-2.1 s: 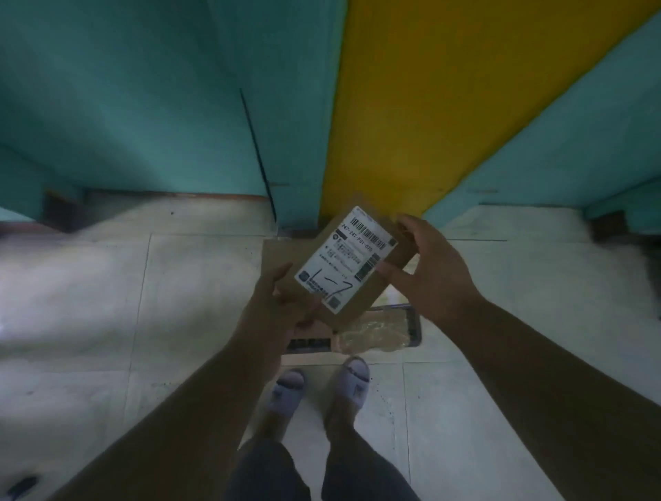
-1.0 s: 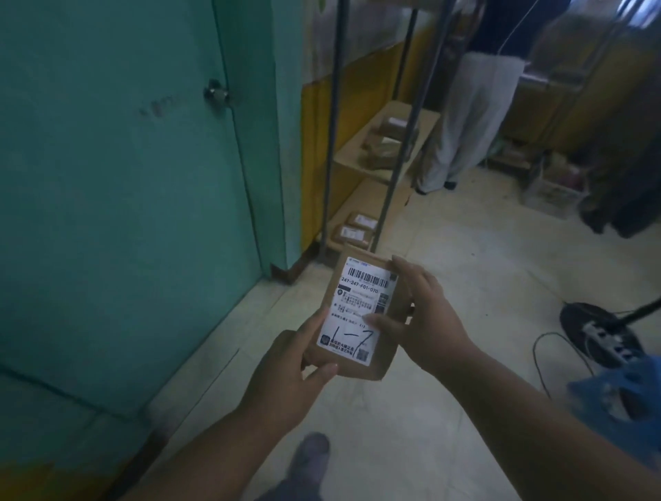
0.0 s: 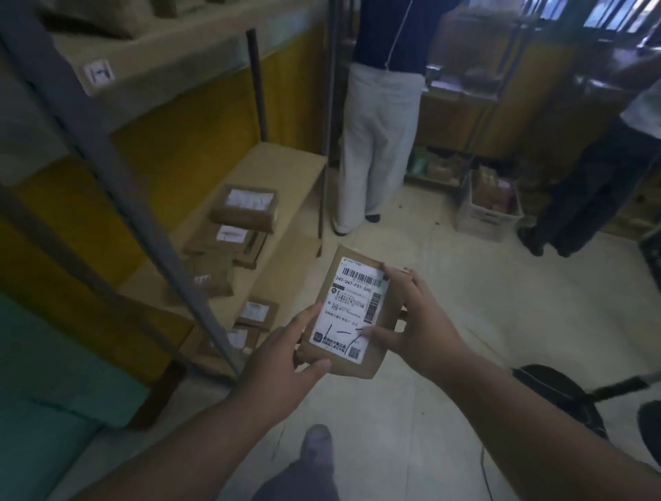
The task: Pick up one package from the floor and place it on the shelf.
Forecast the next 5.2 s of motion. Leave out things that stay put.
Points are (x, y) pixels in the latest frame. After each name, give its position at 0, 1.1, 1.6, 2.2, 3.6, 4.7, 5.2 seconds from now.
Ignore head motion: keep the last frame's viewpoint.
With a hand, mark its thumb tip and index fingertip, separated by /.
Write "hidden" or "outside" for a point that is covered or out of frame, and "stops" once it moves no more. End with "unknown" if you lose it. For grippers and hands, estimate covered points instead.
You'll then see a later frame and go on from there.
small brown box with white shipping label marked 1-7: (351, 312) (326, 142) (287, 138) (284, 124) hidden hidden hidden
left hand: (327, 362)/(322, 303) (329, 178)/(312, 159) (295, 161)/(271, 156) (316, 175)/(300, 181) outside unknown
right hand: (363, 334)/(382, 265) (328, 165)/(309, 141) (288, 156)/(264, 145) (291, 150)/(268, 144) unknown

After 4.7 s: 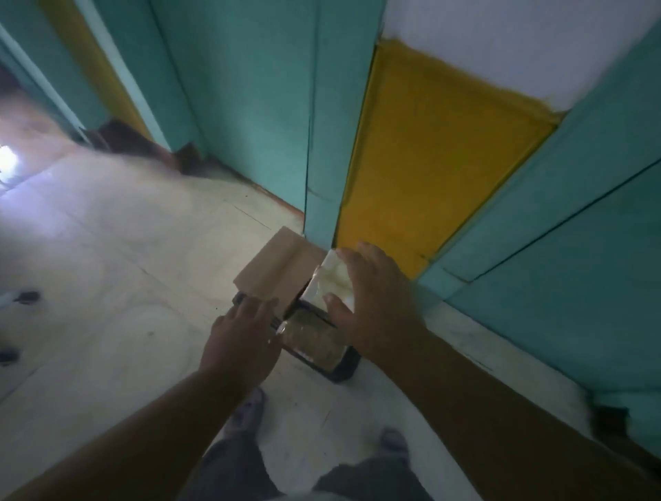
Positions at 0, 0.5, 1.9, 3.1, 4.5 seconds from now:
tape-wrapped brown parcel marked 1-6: (313, 339) (313, 339) (361, 347) hidden hidden
left hand: (283, 334)/(275, 300) (278, 348)/(277, 328) (304, 279)/(311, 321) unknown
right hand: (327, 293)/(340, 248) (317, 349)/(330, 328) (397, 308)/(442, 318) unknown

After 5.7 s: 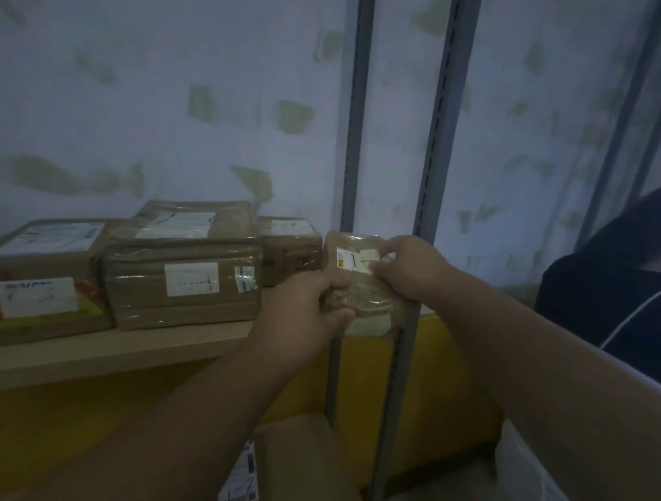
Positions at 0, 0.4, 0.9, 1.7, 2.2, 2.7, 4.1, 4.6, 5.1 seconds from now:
tape-wrapped brown parcel marked 1-6: (364, 281) (361, 273) (364, 268) (396, 269) hidden hidden hidden hidden hidden
left hand: (355, 310)/(352, 274) (354, 283)/(344, 260) (349, 293)/(340, 262) (274, 334)/(275, 308) unknown
right hand: (370, 260)/(375, 258) (368, 256)/(367, 247) (357, 291)/(355, 278) (307, 279)/(304, 249) unknown

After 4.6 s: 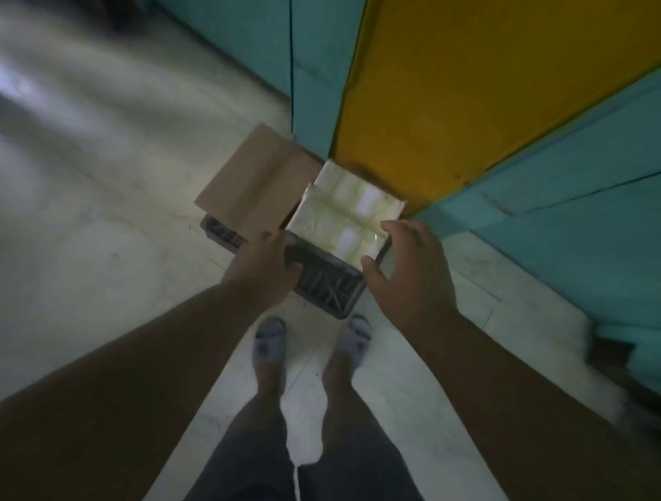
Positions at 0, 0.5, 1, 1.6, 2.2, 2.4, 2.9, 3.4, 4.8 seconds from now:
white and blue printed box marked 1-8: (346, 215) (354, 218) (423, 216) outside hidden hidden hidden hidden outside
left hand: (297, 262)/(295, 245) (306, 246)/(305, 238) (285, 141)/(299, 176) outside outside outside unknown
right hand: (366, 257)/(384, 226) (358, 258)/(377, 241) (503, 295)/(569, 157) unknown

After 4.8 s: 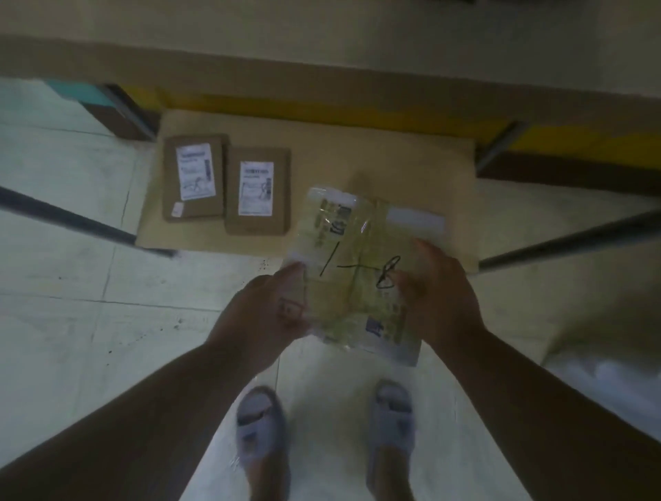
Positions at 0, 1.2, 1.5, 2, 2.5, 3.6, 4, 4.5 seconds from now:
white and blue printed box marked 1-8: (364, 271) (334, 174) stops

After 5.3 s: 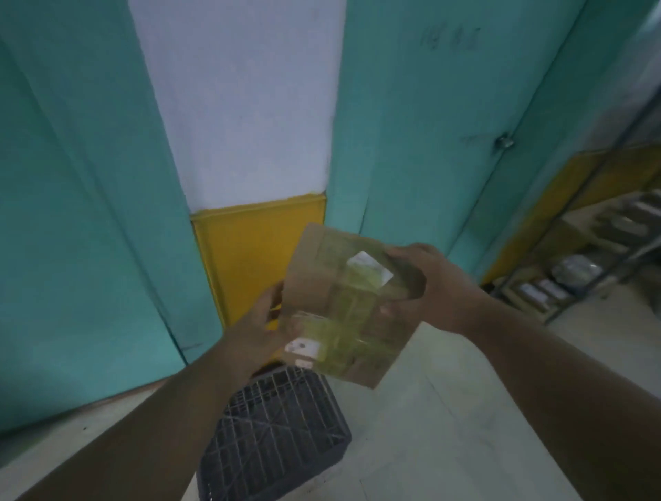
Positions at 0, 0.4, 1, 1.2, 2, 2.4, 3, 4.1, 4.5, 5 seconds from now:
large brown cardboard box with yellow tape: (349, 307) (489, 303) (646, 288) outside outside outside outside outside outside (621, 286)
left hand: (315, 317)/(296, 281) (465, 299)/(450, 272) (628, 259)/(617, 250) outside outside outside outside outside outside (641, 294)/(632, 291)
right hand: (381, 312)/(384, 249) (560, 271)/(576, 242) outside outside outside outside outside outside outside (643, 281)/(636, 271)

